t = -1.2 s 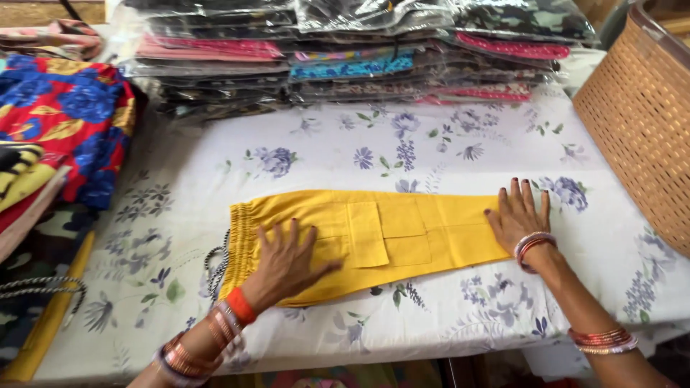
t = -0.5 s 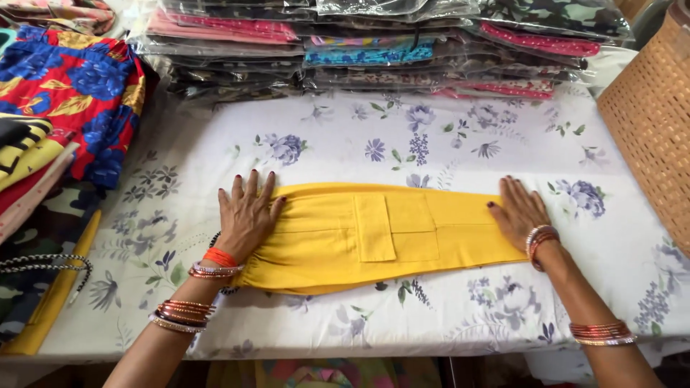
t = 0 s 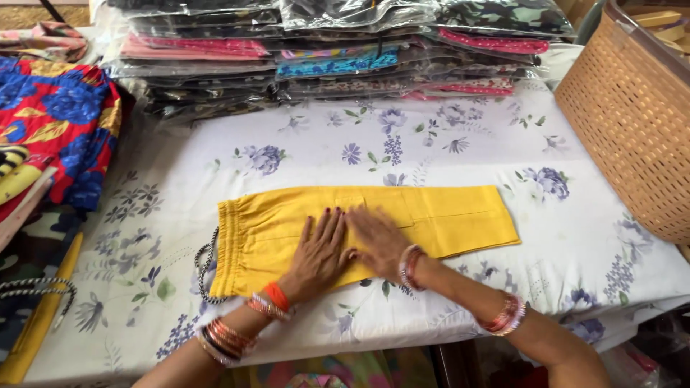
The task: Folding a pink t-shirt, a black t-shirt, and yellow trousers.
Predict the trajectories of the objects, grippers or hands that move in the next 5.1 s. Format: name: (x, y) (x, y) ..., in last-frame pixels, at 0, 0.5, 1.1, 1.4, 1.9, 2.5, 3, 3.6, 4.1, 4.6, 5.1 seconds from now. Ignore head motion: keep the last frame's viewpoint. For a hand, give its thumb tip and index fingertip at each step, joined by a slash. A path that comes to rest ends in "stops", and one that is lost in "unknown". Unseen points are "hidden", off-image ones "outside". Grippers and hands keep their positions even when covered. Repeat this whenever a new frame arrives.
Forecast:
yellow cargo trousers: (364, 231) (364, 231) (364, 231) (364, 231) (364, 231) (361, 225) (364, 214) (359, 230) stops
left hand: (352, 248)/(337, 208) (280, 269)/(247, 220) (332, 231)/(324, 189) (261, 208)/(244, 177) (302, 306)/(298, 268) (242, 247)/(244, 231) (198, 205)/(193, 195) (238, 195)/(235, 188) (352, 214)/(339, 177) (279, 204)/(259, 174) (368, 253)/(356, 214)
right hand: (353, 257)/(349, 215) (482, 220)/(488, 191) (365, 225)/(361, 193) (473, 186)/(483, 161) (440, 222)/(444, 187) (396, 272)/(384, 226) (511, 213)/(508, 202) (483, 187)/(489, 184) (378, 220)/(381, 183) (478, 186)/(489, 163) (370, 237)/(367, 202)

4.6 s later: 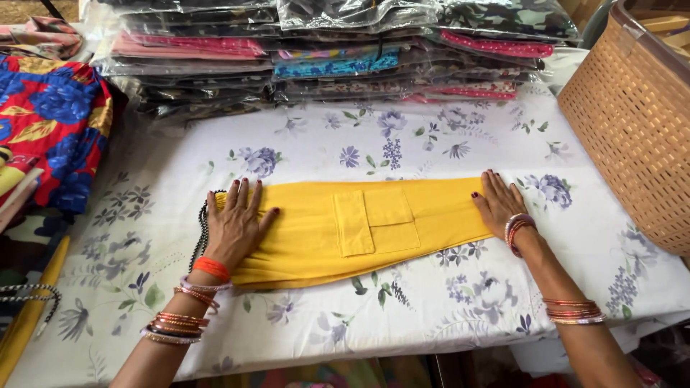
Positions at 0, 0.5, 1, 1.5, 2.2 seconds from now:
left hand: (276, 212)/(257, 181) (364, 262)/(352, 222) (298, 275)/(263, 241) (309, 221)/(302, 186) (246, 203)/(243, 203)
right hand: (476, 196)/(487, 172) (366, 246)/(364, 210) (470, 211)/(482, 183) (393, 209)/(395, 181) (465, 193)/(468, 174)

